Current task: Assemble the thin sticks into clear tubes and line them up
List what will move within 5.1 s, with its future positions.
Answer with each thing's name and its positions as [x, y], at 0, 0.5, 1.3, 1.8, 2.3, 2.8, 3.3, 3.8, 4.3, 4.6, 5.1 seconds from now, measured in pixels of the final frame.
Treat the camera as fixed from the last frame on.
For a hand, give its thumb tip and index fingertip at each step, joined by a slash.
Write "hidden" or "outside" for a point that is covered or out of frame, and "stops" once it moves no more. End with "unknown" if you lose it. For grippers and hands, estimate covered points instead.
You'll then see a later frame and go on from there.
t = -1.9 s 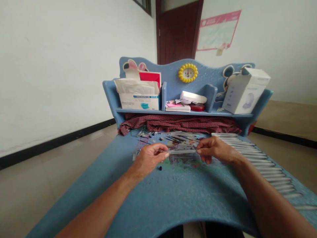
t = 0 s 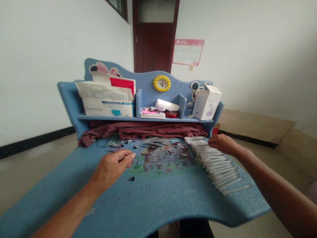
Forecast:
clear tube pen barrel: hidden hidden hidden hidden hidden [112, 150] [107, 151] [105, 152] [108, 153] [110, 154] [112, 155]
thin dark refill stick: hidden hidden hidden hidden hidden hidden [145, 149] [148, 148] [146, 164] [144, 165] [143, 165]
left hand: [134, 157]/[134, 159] [123, 152]/[123, 157] [108, 155]/[109, 159] [105, 151]/[106, 155] [112, 154]/[111, 158] [121, 152]/[122, 153] [117, 150]/[115, 153] [114, 151]/[112, 153] [116, 151]/[115, 154] [119, 152]/[118, 155] [119, 153]/[118, 156]

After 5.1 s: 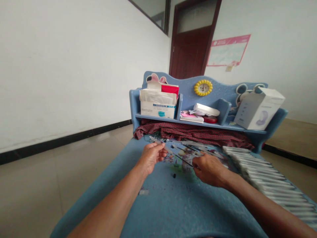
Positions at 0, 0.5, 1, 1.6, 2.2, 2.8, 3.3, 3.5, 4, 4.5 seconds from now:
clear tube pen barrel: [161, 146] [165, 148] [163, 143] [159, 138] [165, 143] [167, 146] [167, 147] [168, 147] [169, 147] [170, 148]
thin dark refill stick: [184, 161] [184, 169] hidden hidden hidden hidden hidden hidden hidden hidden
left hand: [167, 145]/[165, 148] [171, 150]/[169, 153] [165, 143]/[167, 146] [158, 138]/[161, 140] [165, 142]/[167, 145] [171, 146]/[173, 149] [172, 147]/[174, 150] [173, 148]/[173, 150] [174, 149]/[173, 151] [175, 150]/[174, 152]
right hand: [198, 167]/[198, 170] [197, 178]/[196, 181] [177, 163]/[172, 160] [190, 179]/[189, 178] [182, 160]/[179, 161] [182, 156]/[179, 154] [184, 158]/[181, 159] [183, 158]/[181, 158] [182, 157]/[180, 166] [181, 160]/[181, 171]

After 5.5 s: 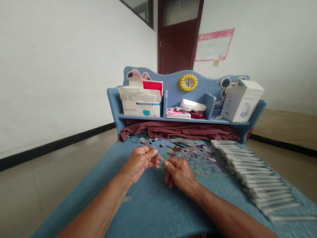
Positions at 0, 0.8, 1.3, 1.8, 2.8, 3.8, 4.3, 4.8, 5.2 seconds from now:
clear tube pen barrel: [153, 150] [152, 148] [153, 148] [153, 149] [153, 149] [142, 144] [133, 141] [130, 141] [139, 143]
left hand: [159, 152]/[158, 154] [157, 150]/[157, 152] [158, 150]/[157, 152] [156, 152]/[156, 152] [158, 150]/[157, 152] [141, 144]/[144, 145] [134, 140]/[136, 142] [131, 139]/[133, 142] [140, 142]/[142, 145]
right hand: [165, 162]/[166, 172] [162, 163]/[163, 172] [162, 162]/[165, 169] [167, 163]/[164, 174] [168, 156]/[164, 168] [166, 178]/[171, 182] [164, 170]/[172, 172] unknown

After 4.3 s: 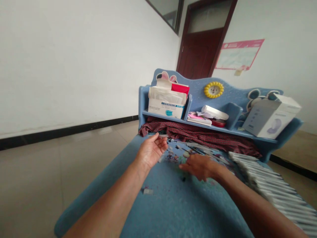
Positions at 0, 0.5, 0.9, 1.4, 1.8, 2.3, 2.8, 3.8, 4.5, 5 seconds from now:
clear tube pen barrel: [158, 136] [156, 135] [164, 139] [175, 146] [176, 146] [176, 148] stops
small black pen tip: hidden hidden [181, 147] [191, 155] [190, 156] [189, 158] [188, 161] hidden hidden hidden
left hand: [159, 135]/[162, 137] [156, 134]/[159, 137] [164, 137]/[167, 141] [178, 146]/[181, 150] [180, 147]/[182, 152] [181, 148]/[183, 154] stops

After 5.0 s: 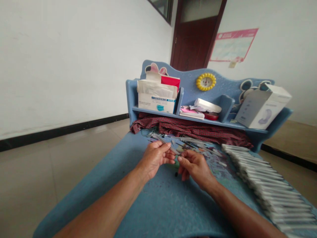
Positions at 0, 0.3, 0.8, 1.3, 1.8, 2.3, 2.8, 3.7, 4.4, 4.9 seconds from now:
clear tube pen barrel: [167, 145] [168, 146] [169, 145] [169, 145] [174, 148] [167, 188] [159, 192] [156, 181] [174, 141] [175, 141]
small clear pen cap: [140, 191] [140, 191] [140, 191] [140, 191] [140, 191] [140, 191] [140, 191] [134, 181] [160, 132] [162, 136]
left hand: [173, 145]/[173, 148] [173, 145]/[173, 148] [175, 146]/[174, 148] [175, 146]/[174, 148] [161, 143]/[161, 143] [155, 163]/[153, 166] [159, 165]/[155, 169] [138, 183]/[132, 187] [166, 131]/[163, 132] [166, 134]/[163, 135]
right hand: [179, 155]/[179, 162] [180, 154]/[179, 161] [184, 155]/[183, 165] [184, 154]/[182, 165] [189, 158]/[192, 163] [186, 189]/[191, 190] [179, 193]/[183, 195] [176, 184]/[180, 182] [187, 152]/[186, 159] [188, 147]/[187, 152]

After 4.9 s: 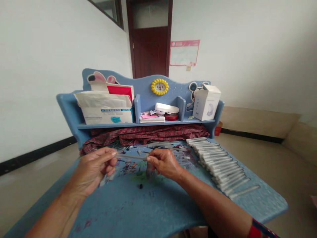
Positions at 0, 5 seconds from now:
left hand: [118, 154]/[116, 155] [148, 147]/[150, 147]

